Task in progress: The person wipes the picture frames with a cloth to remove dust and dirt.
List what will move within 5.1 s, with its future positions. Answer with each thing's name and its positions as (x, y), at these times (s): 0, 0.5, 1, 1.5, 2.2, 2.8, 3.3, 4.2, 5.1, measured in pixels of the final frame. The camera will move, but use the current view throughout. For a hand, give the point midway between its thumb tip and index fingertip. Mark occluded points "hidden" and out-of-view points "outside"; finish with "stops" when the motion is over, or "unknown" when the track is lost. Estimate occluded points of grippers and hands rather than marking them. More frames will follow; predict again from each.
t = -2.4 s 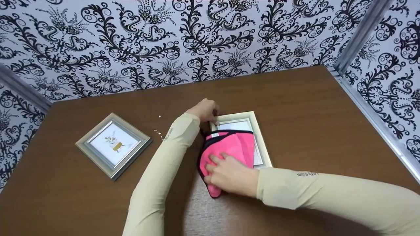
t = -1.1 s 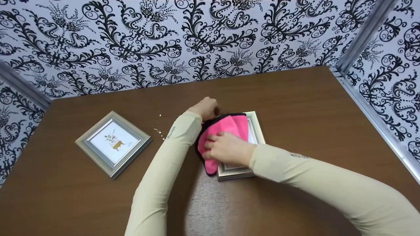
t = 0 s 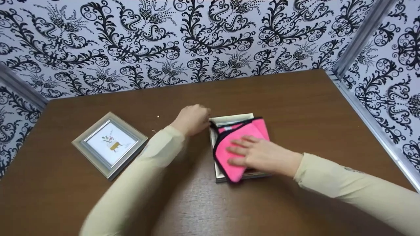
pink cloth with black trim: (240, 144) (236, 129) (234, 136) (229, 119) (235, 130) (236, 139) (220, 130) (217, 124) (246, 106)
left hand: (209, 124) (222, 181) (226, 179) stops
right hand: (237, 163) (228, 144) (222, 155) (219, 129) (224, 144) (228, 156) (210, 152) (208, 145) (242, 101)

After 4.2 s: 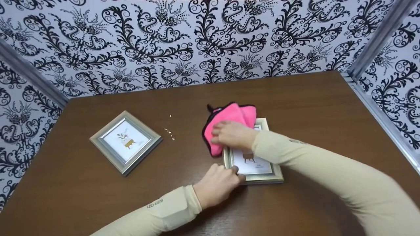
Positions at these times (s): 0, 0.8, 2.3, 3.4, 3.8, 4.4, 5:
pink cloth with black trim: (228, 125) (257, 106) (303, 110) (272, 136) (280, 131) (283, 129) (282, 126)
cream picture frame: (251, 150) (253, 152) (263, 97) stops
gray-beige picture frame: (126, 142) (126, 142) (126, 142) (124, 141) (131, 141) (158, 140) (201, 148)
left hand: (235, 183) (236, 181) (253, 126) (146, 158) (155, 153) (180, 159) (216, 177)
right hand: (219, 145) (254, 102) (306, 98) (269, 121) (275, 115) (279, 113) (280, 109)

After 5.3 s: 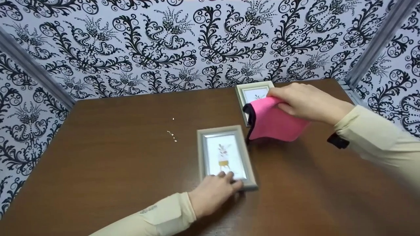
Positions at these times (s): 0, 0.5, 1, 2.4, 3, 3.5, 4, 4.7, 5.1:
pink cloth with black trim: (274, 120) (227, 105) (227, 134) (238, 129) (215, 132) (241, 129) (220, 134) (229, 134) (223, 135)
gray-beige picture frame: (225, 158) (237, 166) stops
left hand: (233, 190) (234, 198) (218, 188) (218, 191) (217, 193) (216, 195) stops
right hand: (275, 106) (232, 95) (232, 143) (240, 135) (219, 140) (243, 137) (223, 143) (231, 144) (229, 143)

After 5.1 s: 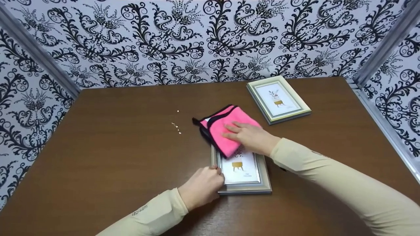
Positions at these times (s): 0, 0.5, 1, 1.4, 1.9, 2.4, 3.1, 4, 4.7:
pink cloth with black trim: (228, 129) (254, 131) (257, 158) (256, 154) (251, 130) (258, 158) (268, 165) (262, 135) (259, 135)
right hand: (233, 137) (259, 140) (267, 174) (267, 165) (260, 140) (269, 172) (268, 182) (264, 144) (259, 144)

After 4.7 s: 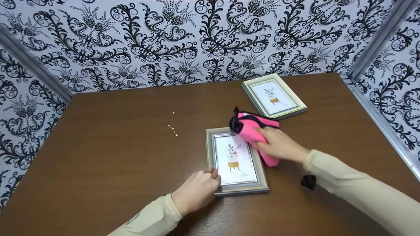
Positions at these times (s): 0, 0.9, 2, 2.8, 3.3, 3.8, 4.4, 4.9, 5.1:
pink cloth with black trim: (256, 134) (261, 164) (231, 132) (236, 131) (237, 137) (214, 143) (237, 142) (226, 142) (214, 146)
right hand: (257, 144) (259, 171) (223, 147) (241, 143) (230, 149) (216, 160) (240, 156) (223, 160) (212, 163)

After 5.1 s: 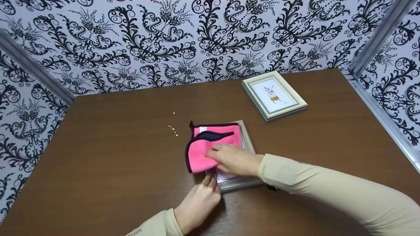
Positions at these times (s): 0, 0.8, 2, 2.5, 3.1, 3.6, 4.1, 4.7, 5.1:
pink cloth with black trim: (214, 146) (228, 146) (240, 154) (224, 160) (224, 164) (233, 164) (241, 160) (225, 171) (251, 167)
left hand: (215, 189) (216, 189) (216, 188) (213, 194) (188, 156) (203, 132) (205, 131) stops
right hand: (213, 162) (229, 164) (242, 170) (222, 176) (222, 181) (238, 178) (244, 178) (235, 185) (257, 181)

